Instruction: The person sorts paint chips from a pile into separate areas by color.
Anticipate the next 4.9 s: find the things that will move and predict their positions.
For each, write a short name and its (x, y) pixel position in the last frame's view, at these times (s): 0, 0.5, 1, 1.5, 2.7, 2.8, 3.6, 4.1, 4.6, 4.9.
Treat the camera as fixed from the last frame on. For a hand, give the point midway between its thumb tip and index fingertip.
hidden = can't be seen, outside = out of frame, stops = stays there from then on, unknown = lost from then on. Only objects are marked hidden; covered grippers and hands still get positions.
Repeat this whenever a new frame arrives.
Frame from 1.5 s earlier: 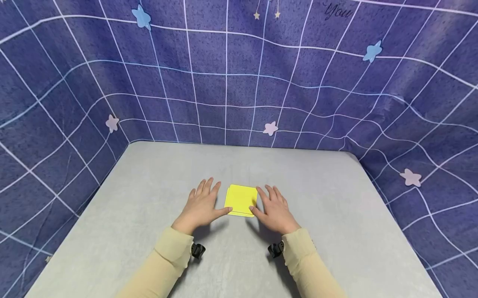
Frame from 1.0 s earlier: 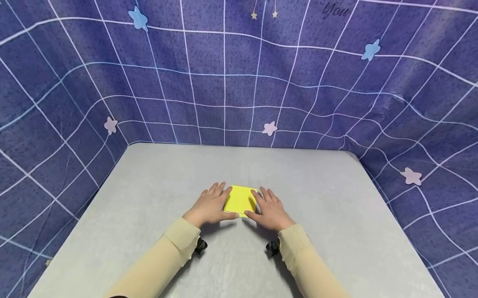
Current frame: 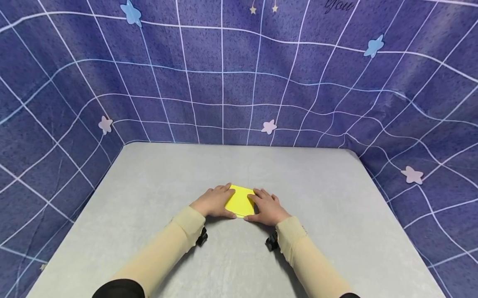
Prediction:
yellow paint chip: (240, 201) (239, 201) (240, 202) (240, 203) (238, 204) (237, 204) (240, 205) (251, 207) (269, 207) (277, 208)
left hand: (231, 203) (228, 199) (229, 200) (230, 202) (230, 204) (229, 204) (234, 205) (244, 207) (262, 207) (271, 208)
right hand: (242, 206) (241, 206) (240, 204) (240, 204) (236, 204) (235, 203) (239, 205) (249, 207) (267, 207) (277, 207)

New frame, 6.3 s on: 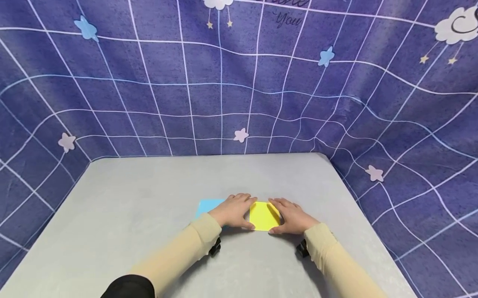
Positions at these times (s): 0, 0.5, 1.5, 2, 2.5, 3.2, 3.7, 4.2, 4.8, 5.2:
blue paint chip: (210, 208) (210, 208) (206, 219) (203, 219) (201, 220) (193, 226) (174, 232) (148, 236) (142, 234) (144, 227)
left hand: (252, 213) (219, 209) (210, 216) (209, 216) (209, 216) (204, 218) (192, 222) (168, 226) (158, 226) (171, 223)
right hand: (265, 215) (226, 214) (211, 217) (210, 216) (210, 217) (205, 219) (193, 223) (169, 227) (160, 228) (171, 224)

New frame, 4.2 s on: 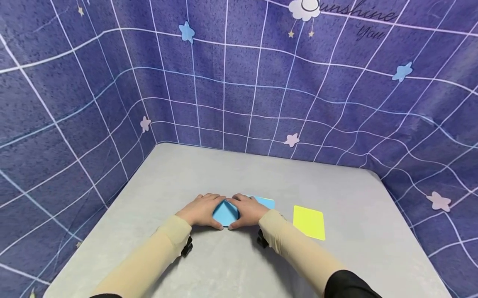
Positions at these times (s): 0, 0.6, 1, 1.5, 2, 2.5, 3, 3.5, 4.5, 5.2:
blue paint chip: (264, 204) (264, 204) (264, 204) (264, 204) (264, 204) (264, 204) (274, 211) (273, 211) (271, 211) (265, 209)
left hand: (220, 212) (212, 210) (223, 209) (246, 209) (254, 209) (256, 211) (257, 211) (257, 210) (257, 211) (252, 210)
right hand: (222, 213) (214, 212) (223, 211) (247, 210) (259, 210) (261, 212) (261, 212) (261, 212) (260, 212) (256, 211)

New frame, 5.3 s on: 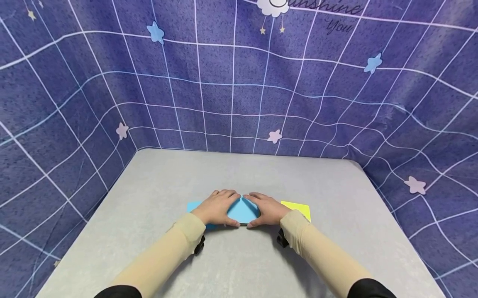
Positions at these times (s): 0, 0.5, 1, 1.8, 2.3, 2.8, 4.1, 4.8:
blue paint chip: (243, 210) (231, 209) (217, 211) (201, 216) (201, 217) (204, 216) (195, 210) (195, 210)
left hand: (236, 209) (223, 209) (208, 212) (191, 217) (191, 216) (202, 213) (237, 211) (237, 210)
right hand: (240, 210) (231, 210) (217, 213) (200, 217) (201, 219) (211, 213) (244, 211) (244, 211)

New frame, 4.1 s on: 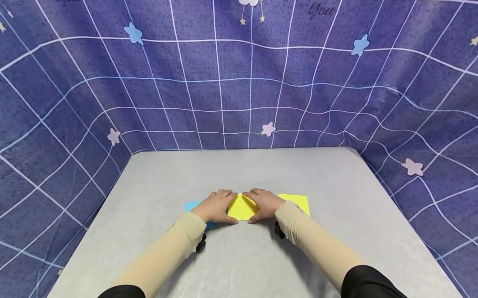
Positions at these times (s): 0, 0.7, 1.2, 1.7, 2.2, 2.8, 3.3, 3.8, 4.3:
yellow paint chip: (243, 207) (242, 207) (242, 207) (241, 207) (240, 207) (245, 206) (256, 208) (269, 209) (287, 211)
left hand: (234, 207) (233, 207) (234, 207) (233, 207) (232, 207) (236, 206) (246, 207) (259, 207) (277, 209)
right hand: (240, 207) (240, 208) (239, 208) (239, 207) (238, 206) (242, 206) (253, 208) (267, 208) (285, 210)

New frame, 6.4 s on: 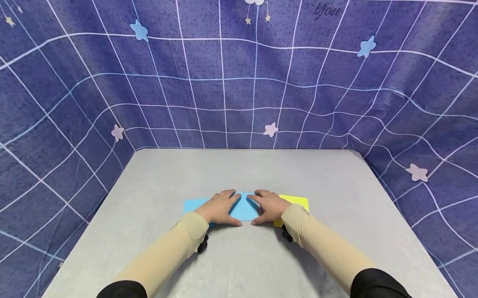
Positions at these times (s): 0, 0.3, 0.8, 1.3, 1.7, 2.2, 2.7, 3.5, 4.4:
blue paint chip: (244, 207) (245, 207) (245, 206) (242, 207) (235, 209) (222, 211) (208, 213) (210, 212) (197, 206)
left hand: (236, 208) (238, 207) (238, 206) (234, 206) (228, 207) (216, 210) (202, 212) (215, 209) (240, 207)
right hand: (244, 209) (243, 208) (243, 207) (240, 206) (234, 208) (222, 210) (208, 211) (223, 206) (243, 208)

